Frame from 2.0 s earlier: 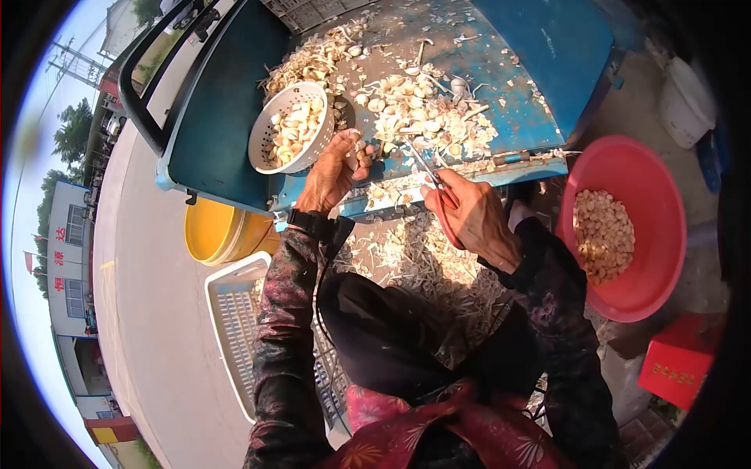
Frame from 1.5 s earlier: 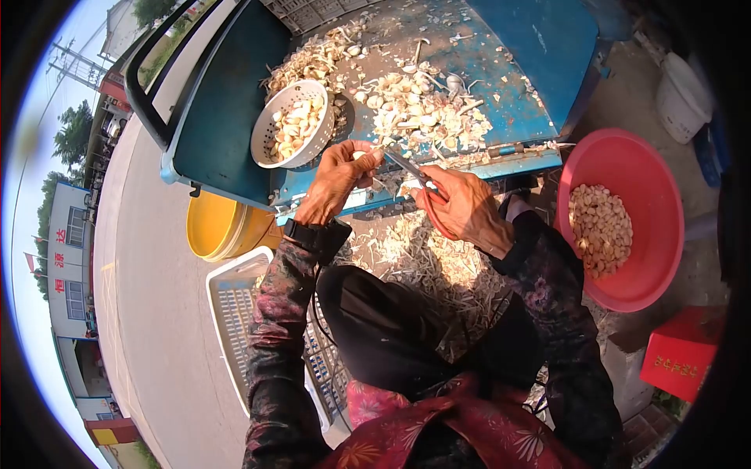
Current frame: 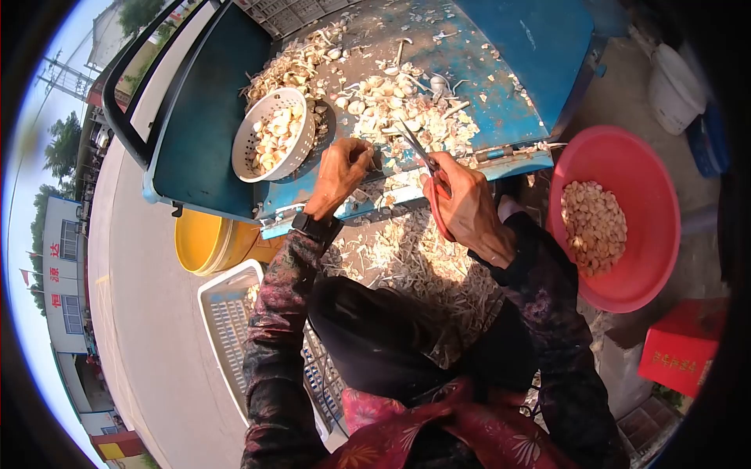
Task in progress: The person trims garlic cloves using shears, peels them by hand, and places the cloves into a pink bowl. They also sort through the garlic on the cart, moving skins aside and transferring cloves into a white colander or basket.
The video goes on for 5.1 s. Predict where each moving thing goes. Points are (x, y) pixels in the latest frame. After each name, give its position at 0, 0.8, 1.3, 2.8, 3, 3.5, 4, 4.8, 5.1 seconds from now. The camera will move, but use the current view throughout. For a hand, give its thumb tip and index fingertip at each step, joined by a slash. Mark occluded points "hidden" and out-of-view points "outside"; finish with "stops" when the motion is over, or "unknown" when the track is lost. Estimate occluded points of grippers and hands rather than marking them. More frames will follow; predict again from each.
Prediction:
red-handled shears: (434, 174) (414, 199) (426, 190) (420, 195) (431, 175) (424, 198) (428, 193) (419, 190) (419, 198)
left hand: (370, 153)/(367, 154) (378, 174)/(378, 173) (339, 90)/(330, 95) (379, 161)/(385, 156) (373, 156)/(380, 153) (330, 86)/(328, 92) (347, 105)/(346, 116) (374, 145)/(379, 159) (375, 152)/(382, 164)
right hand: (429, 179)/(430, 163) (402, 204)/(420, 214) (408, 196)/(414, 199) (408, 199)/(426, 208) (410, 179)/(424, 203) (408, 210)/(415, 197) (414, 203)/(421, 184) (412, 194)/(421, 170) (405, 199)/(419, 198)

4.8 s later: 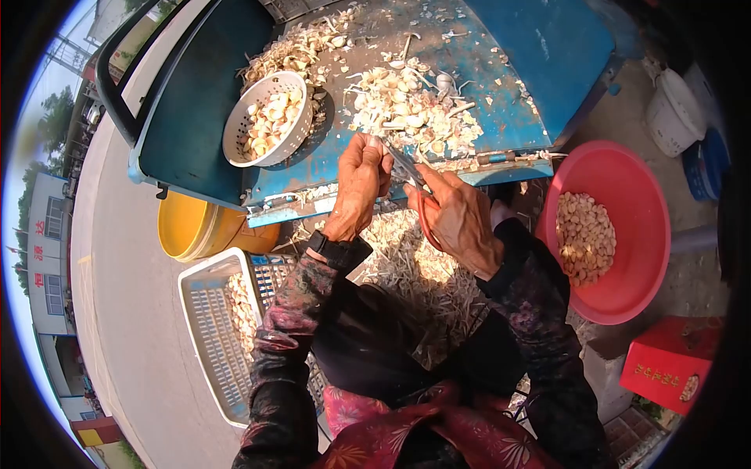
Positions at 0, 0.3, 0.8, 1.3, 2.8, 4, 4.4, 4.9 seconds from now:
garlic clove: (383, 147) (383, 153) (371, 170) hidden hidden hidden hidden hidden
garlic clove: hidden hidden hidden hidden hidden (374, 166) (334, 136) hidden
left hand: (378, 138)/(381, 152) (377, 145)/(383, 158) (351, 144)/(372, 148) (342, 131)/(350, 135) (363, 125)/(355, 117) (378, 163)/(381, 176) (335, 131)/(348, 146) (382, 140)/(386, 124)
right hand: (413, 192)/(424, 168) (405, 196)/(419, 196) (411, 184)/(423, 185) (409, 185)/(422, 186) (412, 191)/(424, 185) (401, 201)/(413, 188) (411, 184)/(429, 202) (414, 184)/(429, 198)

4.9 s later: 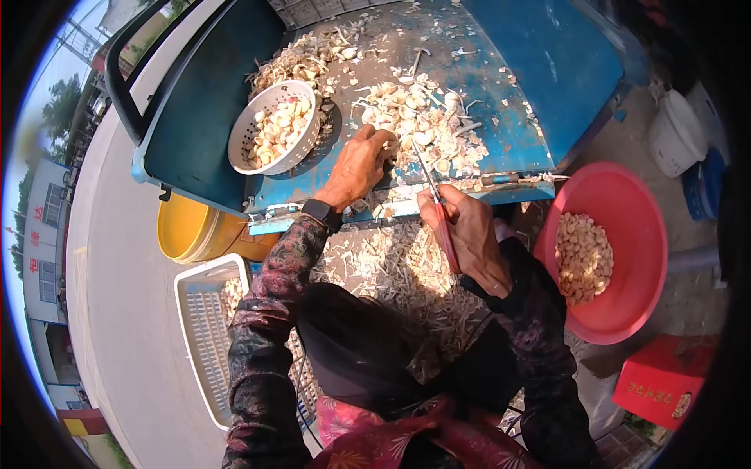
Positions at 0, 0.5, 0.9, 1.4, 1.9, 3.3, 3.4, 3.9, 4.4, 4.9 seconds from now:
red-handled shears: (439, 204) (436, 199) (437, 203) (462, 183) (440, 198) (457, 187) (455, 188) (436, 196) (447, 191) (453, 189)
left hand: (388, 156)/(393, 140) (377, 169)/(375, 146) (355, 158)/(354, 160) (410, 141)/(407, 136) (377, 161)/(374, 154) (421, 146)/(408, 137) (409, 138)/(401, 140) (401, 157)/(398, 166) (398, 142)/(398, 153) (413, 119)/(402, 121)
right hand: (420, 203)/(433, 217) (419, 204)/(427, 207) (420, 203)/(428, 209) (445, 180)/(448, 188) (433, 204)/(440, 188) (444, 187)/(453, 192) (445, 189)/(455, 192) (437, 203)/(441, 179) (436, 193)/(446, 174) (443, 190)/(453, 182)

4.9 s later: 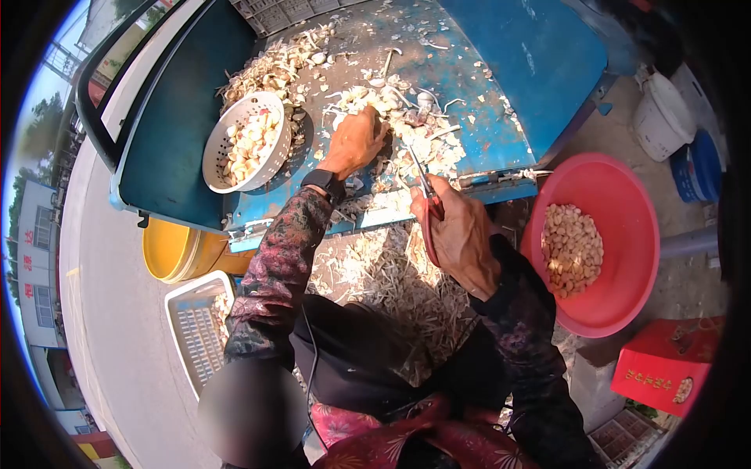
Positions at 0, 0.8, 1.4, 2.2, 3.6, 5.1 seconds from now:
red-handled shears: (427, 197) (451, 169) (432, 181) (415, 197) (391, 230) (429, 197)
garlic clove: hidden (351, 193) (405, 199) (392, 181) (351, 204) hidden
left hand: (385, 123)/(374, 126) (350, 195)/(358, 194) (423, 220)/(411, 212) (392, 183)/(398, 195) (358, 209)/(364, 210) (291, 119)/(295, 111)
right hand: (417, 200)/(427, 189) (432, 167)/(433, 163) (423, 185)/(429, 170) (399, 204)/(400, 185) (380, 240)/(388, 228) (411, 201)/(409, 197)

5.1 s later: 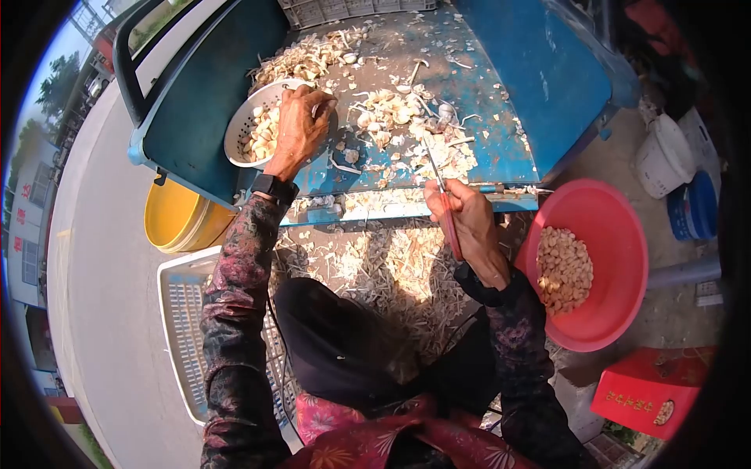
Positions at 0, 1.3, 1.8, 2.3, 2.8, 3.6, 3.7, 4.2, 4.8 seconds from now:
red-handled shears: (444, 195) (442, 189) (435, 195) (436, 195) (433, 196) (411, 211) (414, 213) (442, 191) (434, 201)
left hand: (325, 107)/(329, 100) (392, 171)/(393, 171) (378, 153)/(394, 166) (375, 122)/(365, 127) (380, 129)/(375, 135) (386, 192)/(374, 205) (387, 187)/(395, 197) (362, 110)/(353, 119) (353, 108)/(362, 131)
right hand: (427, 195)/(425, 192) (425, 194)/(431, 184) (420, 198)/(427, 187) (423, 198)/(430, 190) (422, 201)/(430, 191) (404, 217)/(409, 195) (407, 218)/(411, 202) (428, 190)/(422, 187) (418, 198)/(417, 197)

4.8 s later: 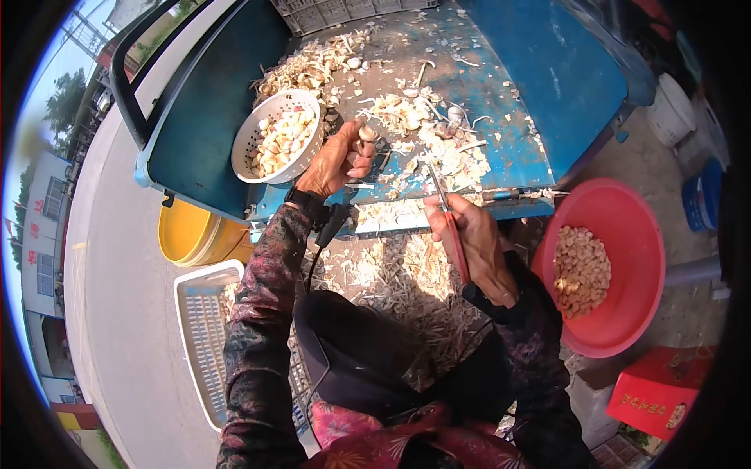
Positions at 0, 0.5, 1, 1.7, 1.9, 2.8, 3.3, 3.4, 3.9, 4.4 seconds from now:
red-handled shears: (446, 213) (442, 211) (419, 233) (413, 243) (432, 218) (449, 214) (447, 214) (443, 221) (423, 222) (429, 211)
garlic clove: (367, 134) (375, 165) (369, 208) (360, 216) (354, 195) hidden hidden hidden hidden hidden
left hand: (358, 118)/(369, 142) (379, 162)/(386, 174) (381, 224)/(386, 220) (378, 230)/(374, 235) (371, 202)/(369, 214) (359, 164)/(379, 146) (383, 121)/(389, 117) (379, 127)/(383, 125) (385, 155)/(390, 145) (385, 159)/(390, 154)
right hand: (429, 212)/(429, 209) (428, 217)/(434, 201) (415, 241)/(414, 214) (400, 249)/(412, 255) (416, 224)/(420, 238) (433, 219)/(429, 212) (431, 219)/(431, 211) (426, 222)/(430, 215) (426, 244)/(427, 209) (413, 227)/(427, 202)

